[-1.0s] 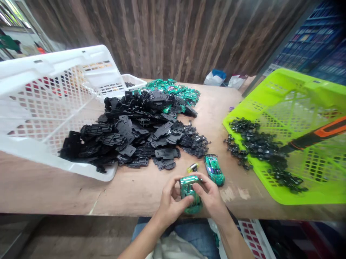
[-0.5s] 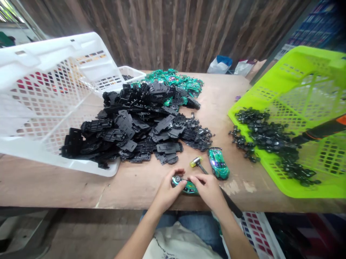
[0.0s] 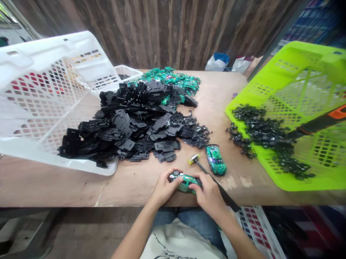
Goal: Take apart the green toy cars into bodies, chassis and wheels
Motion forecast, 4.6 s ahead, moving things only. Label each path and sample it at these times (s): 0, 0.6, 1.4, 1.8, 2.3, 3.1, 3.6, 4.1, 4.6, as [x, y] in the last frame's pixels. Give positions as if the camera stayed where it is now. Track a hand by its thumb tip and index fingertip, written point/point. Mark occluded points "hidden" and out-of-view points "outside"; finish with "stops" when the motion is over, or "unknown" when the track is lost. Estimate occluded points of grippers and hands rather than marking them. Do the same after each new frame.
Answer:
small yellow-tipped mallet with black handle: [213, 181] [213, 181] [211, 178] [212, 204] [199, 179] stops
green toy car: [185, 183] [184, 182] [183, 179] [183, 178] [197, 180] [178, 176] [190, 184] [225, 158] [229, 161]
black toy car chassis: hidden hidden hidden hidden hidden hidden hidden [169, 146] [163, 142]
left hand: [185, 183]/[181, 171] [187, 186]/[185, 179] [178, 175]/[176, 169] [177, 173]/[176, 165] [189, 180]/[196, 171] [172, 180]/[177, 171] [178, 183]/[188, 175] [160, 154]/[171, 143] [161, 145]/[157, 141]
right hand: [192, 181]/[191, 180] [191, 190]/[188, 181] [216, 187]/[221, 188] [221, 222]/[215, 228] [199, 180]/[196, 169] [183, 183]/[184, 167] [188, 185]/[188, 180] [224, 168]/[220, 164] [246, 144]/[245, 144]

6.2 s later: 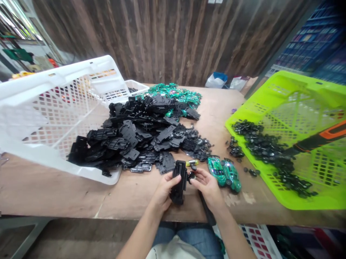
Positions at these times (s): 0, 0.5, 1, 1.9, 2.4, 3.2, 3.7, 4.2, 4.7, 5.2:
black toy car chassis: [178, 182] [181, 172] [184, 184] [172, 170] [173, 167] [169, 163] [171, 165] [172, 164] [163, 162] [166, 171]
green toy car body: hidden hidden hidden hidden hidden hidden hidden [182, 107] [197, 143] [184, 183]
black wheel and axle unit: [191, 176] [207, 168] [187, 171] [176, 157] [175, 158] [161, 160] [162, 158] [166, 159] [156, 154] [162, 161]
thin axle with black wheels: hidden hidden hidden hidden hidden [177, 164] [176, 171] [180, 171] [168, 169] [169, 179]
left hand: [183, 176]/[185, 173] [185, 170]/[184, 168] [187, 181]/[190, 185] [178, 164]/[176, 165] [176, 163]/[175, 163] [169, 158]/[165, 158] [169, 160]/[166, 160] [173, 162]/[169, 160] [164, 157]/[159, 154] [165, 168]/[157, 159]
right hand: [191, 179]/[192, 171] [207, 170]/[210, 165] [190, 179]/[189, 172] [186, 118]/[187, 116] unknown

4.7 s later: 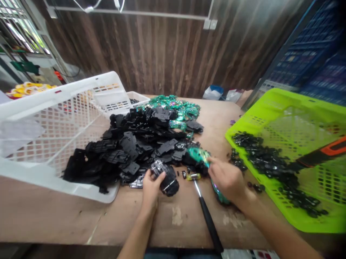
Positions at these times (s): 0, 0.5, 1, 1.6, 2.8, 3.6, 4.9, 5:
small yellow-tipped mallet with black handle: [204, 209] [204, 209] [204, 209] [204, 209] [204, 209] [204, 209] [219, 250] [220, 253]
black toy car chassis: [165, 178] [168, 188] [189, 212] hidden hidden hidden [181, 213] [181, 212]
green toy car body: [200, 157] [187, 201] [194, 204] [193, 207] [184, 214] [181, 212] hidden hidden
black wheel and axle unit: [158, 168] [164, 176] hidden hidden hidden hidden hidden hidden
thin axle with black wheels: [170, 186] [171, 197] hidden hidden hidden hidden hidden hidden
left hand: [166, 173]/[160, 168] [167, 184]/[158, 174] [191, 210]/[188, 191] [201, 212]/[194, 196] [186, 209]/[182, 208] [183, 216]/[181, 211] [175, 205]/[175, 198] [175, 204]/[174, 195]
right hand: [209, 168]/[208, 170] [190, 211]/[194, 193] [188, 211]/[195, 197] [197, 214]/[193, 194] [197, 221]/[191, 216] [192, 217]/[185, 218] unknown

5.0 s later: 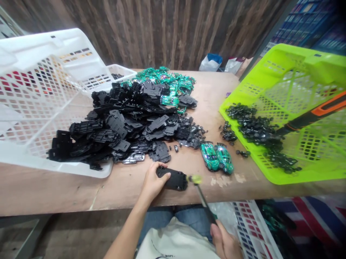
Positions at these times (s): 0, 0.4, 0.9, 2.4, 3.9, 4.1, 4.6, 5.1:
small yellow-tipped mallet with black handle: [206, 206] [183, 168] stops
green toy car body: hidden [181, 175] [188, 174] [213, 174] stops
black toy car chassis: hidden hidden hidden [155, 125] [165, 182] [168, 184] [170, 178] [172, 180]
black wheel and axle unit: hidden hidden hidden hidden [167, 170] [169, 170] [172, 170] [176, 170]
left hand: [166, 174]/[166, 167] [176, 179]/[182, 166] [174, 179]/[178, 164] [147, 129]/[147, 128] [167, 179]/[168, 177] [171, 180]/[173, 177] [171, 181]/[175, 174] [179, 181]/[176, 180]
right hand: [214, 225]/[208, 229] [191, 182]/[191, 167] [197, 177]/[192, 167] [168, 138]/[170, 135] [168, 177]/[171, 170] [169, 177]/[172, 170] [172, 175]/[174, 170] [176, 176]/[179, 160]

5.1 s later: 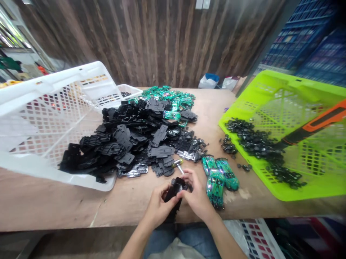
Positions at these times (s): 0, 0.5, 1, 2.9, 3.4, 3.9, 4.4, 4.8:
black toy car chassis: [175, 194] [213, 202] [212, 195] [161, 172] [170, 184] [173, 186] hidden hidden
green toy car body: [172, 115] [172, 115] [172, 115] [172, 110] [178, 182] [181, 185] [180, 199] [168, 188]
black wheel and axle unit: [179, 183] [213, 189] [212, 183] [156, 166] hidden hidden hidden hidden
thin axle with black wheels: hidden hidden [198, 151] [165, 177] hidden hidden hidden hidden
left hand: [182, 194]/[179, 194] [217, 201]/[217, 186] [218, 192]/[214, 181] [154, 168]/[150, 164] [170, 182]/[167, 170] [172, 184]/[174, 174] [180, 197]/[175, 183] [163, 185]/[160, 175]
right hand: [179, 190]/[181, 173] [216, 164]/[216, 157] [200, 150]/[200, 151] [170, 119]/[175, 117] [173, 191]/[177, 175] [176, 195]/[179, 181] [177, 185]/[179, 178] [169, 196]/[168, 184]

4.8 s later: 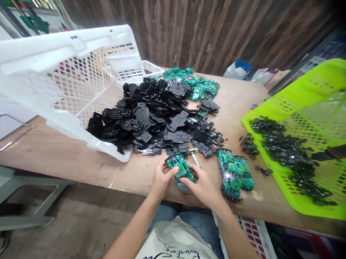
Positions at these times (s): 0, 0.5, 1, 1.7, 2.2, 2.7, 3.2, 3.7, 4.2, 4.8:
small yellow-tipped mallet with black handle: [197, 163] [197, 163] [197, 163] [197, 163] [197, 163] [197, 163] [207, 173] [214, 209] [202, 184] [202, 184]
black toy car chassis: hidden hidden hidden hidden hidden [179, 187] [176, 177] [176, 177] hidden hidden
green toy car body: [181, 170] [178, 179] [177, 180] [177, 179] [176, 179] [178, 180] [183, 180] [188, 179] [194, 179] [219, 172]
left hand: [179, 167]/[175, 157] [179, 175]/[176, 169] [177, 177]/[176, 167] [177, 183]/[174, 168] [177, 185]/[175, 173] [181, 181]/[178, 179] [174, 173]/[171, 167] [173, 173]/[171, 168] [190, 183]/[198, 169] [220, 173]/[219, 166]
right hand: [182, 178]/[182, 167] [182, 187]/[182, 176] [181, 181]/[182, 174] [184, 182]/[182, 179] [181, 192]/[181, 177] [187, 169]/[185, 174] [209, 179]/[210, 180] [212, 224]/[206, 228] [199, 183]/[196, 168] [230, 195]/[226, 188]

